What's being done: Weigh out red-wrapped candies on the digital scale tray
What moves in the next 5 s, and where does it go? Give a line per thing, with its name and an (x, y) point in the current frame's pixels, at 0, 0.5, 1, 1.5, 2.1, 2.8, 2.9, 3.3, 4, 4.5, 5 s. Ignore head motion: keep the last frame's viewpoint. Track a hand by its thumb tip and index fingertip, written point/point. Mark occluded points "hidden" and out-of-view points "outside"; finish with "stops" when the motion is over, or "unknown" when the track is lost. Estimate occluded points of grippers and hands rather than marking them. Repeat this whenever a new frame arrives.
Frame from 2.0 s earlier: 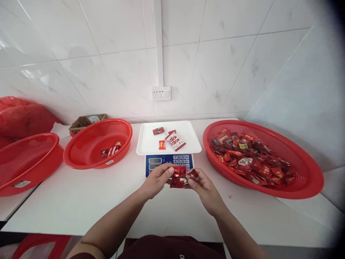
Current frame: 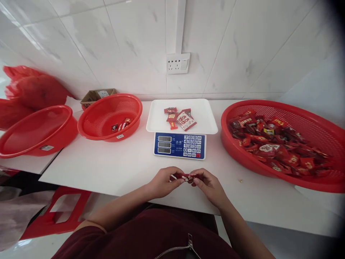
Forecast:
red plastic basket: (111, 117) (111, 117) (111, 117) (111, 117) (111, 117) (111, 117) (111, 117) (111, 117) (111, 117) (73, 131) (113, 112)
dark red candy packet with white label: (184, 178) (173, 163) (166, 117) stops
left hand: (185, 179)/(186, 177) (170, 161)/(168, 163) (163, 116)/(166, 115) (168, 121)/(167, 116) (183, 163)/(179, 167) (179, 165)/(176, 170) (179, 165)/(176, 170) (179, 163)/(177, 168) (179, 164)/(179, 169) (117, 126)/(109, 119) (135, 123)/(133, 120)
right hand: (193, 178)/(192, 176) (175, 158)/(177, 165) (193, 155)/(189, 154) (199, 158)/(196, 157) (185, 163)/(180, 160) (187, 118)/(188, 114) (185, 118)/(186, 114) (225, 121)/(224, 112) (277, 126)/(278, 125) unknown

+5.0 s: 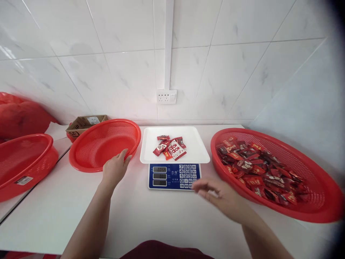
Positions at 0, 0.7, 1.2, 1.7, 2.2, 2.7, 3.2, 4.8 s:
dark red candy packet with gold print: (164, 143) (164, 143) (164, 143) (164, 143) (155, 133) (103, 156) stops
dark red candy packet with white label: (160, 148) (158, 142) (121, 146) stops
small dark red and black candy: (163, 138) (163, 138) (166, 135) (148, 141) (119, 151) stops
white packet with red characters: (176, 150) (176, 150) (176, 150) (176, 150) (176, 150) (176, 150) (182, 149) (110, 161)
small orange-red candy: (167, 155) (167, 155) (167, 155) (167, 155) (167, 155) hidden hidden (156, 144)
left hand: (129, 156)/(126, 151) (156, 145)/(158, 135) (168, 136)/(168, 133) (152, 133)/(151, 126) (150, 133)/(149, 128) (168, 157)/(187, 146) (184, 155)/(186, 144) (153, 148)/(156, 146)
right hand: (198, 189)/(192, 187) (174, 226)/(171, 221) (173, 226)/(169, 218) stops

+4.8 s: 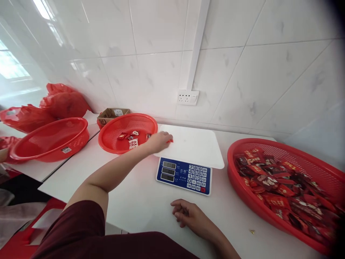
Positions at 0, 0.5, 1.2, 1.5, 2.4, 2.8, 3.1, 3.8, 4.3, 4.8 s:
red plastic basket: (128, 133) (122, 135) (115, 138) stops
small orange-red candy: (170, 140) (136, 137) stops
handful of red-wrapped candies: hidden hidden hidden hidden (305, 163) (319, 162) (258, 140) (194, 137) (189, 145) (190, 147)
right hand: (175, 214)/(170, 206) (258, 190)/(248, 177) (290, 171)/(277, 162) (273, 206)/(248, 183) (286, 162)/(291, 159) (300, 157)/(307, 156) (251, 135)/(254, 135) (193, 132)/(194, 131) (196, 132)/(195, 129) (203, 144)/(202, 133)

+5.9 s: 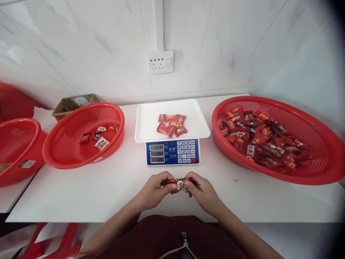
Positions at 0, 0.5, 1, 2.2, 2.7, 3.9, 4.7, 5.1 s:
red candy with white patterned label: (180, 185) (176, 158) (170, 115) stops
left hand: (179, 185)/(174, 188) (174, 156)/(170, 159) (154, 117)/(149, 126) (184, 140)/(185, 118) (183, 129)/(182, 116) (153, 157)/(158, 153) (184, 126)/(183, 113) (161, 116)/(162, 111)
right hand: (183, 180)/(182, 184) (188, 175)/(179, 177) (181, 190)/(173, 183) (181, 189)/(176, 186) (181, 190)/(175, 186) (171, 193)/(165, 189) (172, 193)/(165, 188) (172, 191)/(164, 186)

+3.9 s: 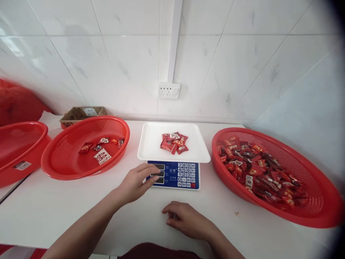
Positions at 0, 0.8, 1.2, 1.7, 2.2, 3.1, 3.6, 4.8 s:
red candy with white patterned label: (174, 136) (174, 136) (174, 136) (174, 136) (173, 126) hidden hidden (172, 132)
left hand: (156, 177)/(161, 173) (187, 149)/(186, 136) (166, 136)/(167, 132) (166, 135)/(169, 132) (173, 130)/(172, 125) (187, 149)/(183, 135) (184, 144)/(181, 134) (189, 209)/(185, 192)
right hand: (169, 222)/(162, 216) (171, 221)/(163, 214) (170, 218)/(162, 212) (171, 216)/(162, 210) (170, 216)/(163, 209) (170, 216)/(162, 209) (170, 216)/(162, 209) (186, 193)/(187, 198)

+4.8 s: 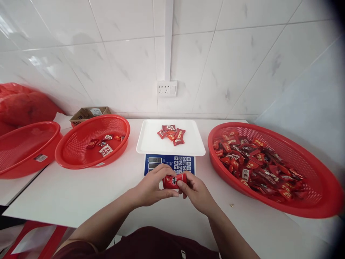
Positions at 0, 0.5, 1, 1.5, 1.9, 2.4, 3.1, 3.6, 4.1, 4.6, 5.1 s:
red plastic basket: (93, 142) (93, 142) (93, 142) (93, 142) (93, 142) (93, 142) (93, 142) (93, 142) (93, 142) (94, 143) (60, 189)
bright red packet with black emblem: (175, 181) (173, 197) (163, 193) (160, 188) (159, 183) (165, 138) (166, 141) (166, 141) (166, 141) hidden hidden
left hand: (178, 194)/(175, 180) (174, 195)/(168, 201) (164, 191)/(161, 200) (160, 192)/(164, 205) (160, 187)/(159, 198) (163, 188)/(161, 192) (164, 191)/(164, 193) (165, 191)/(165, 193) (165, 190)/(164, 194) (119, 153)/(115, 144) (112, 170)/(114, 156)
right hand: (176, 181)/(178, 186) (173, 195)/(174, 208) (165, 192)/(165, 204) (163, 189)/(163, 201) (161, 185)/(161, 190) (171, 142)/(166, 135) (159, 148)/(161, 131) (160, 139)/(161, 132) (199, 146)/(196, 139) (168, 207)/(166, 207) (171, 207)/(165, 202)

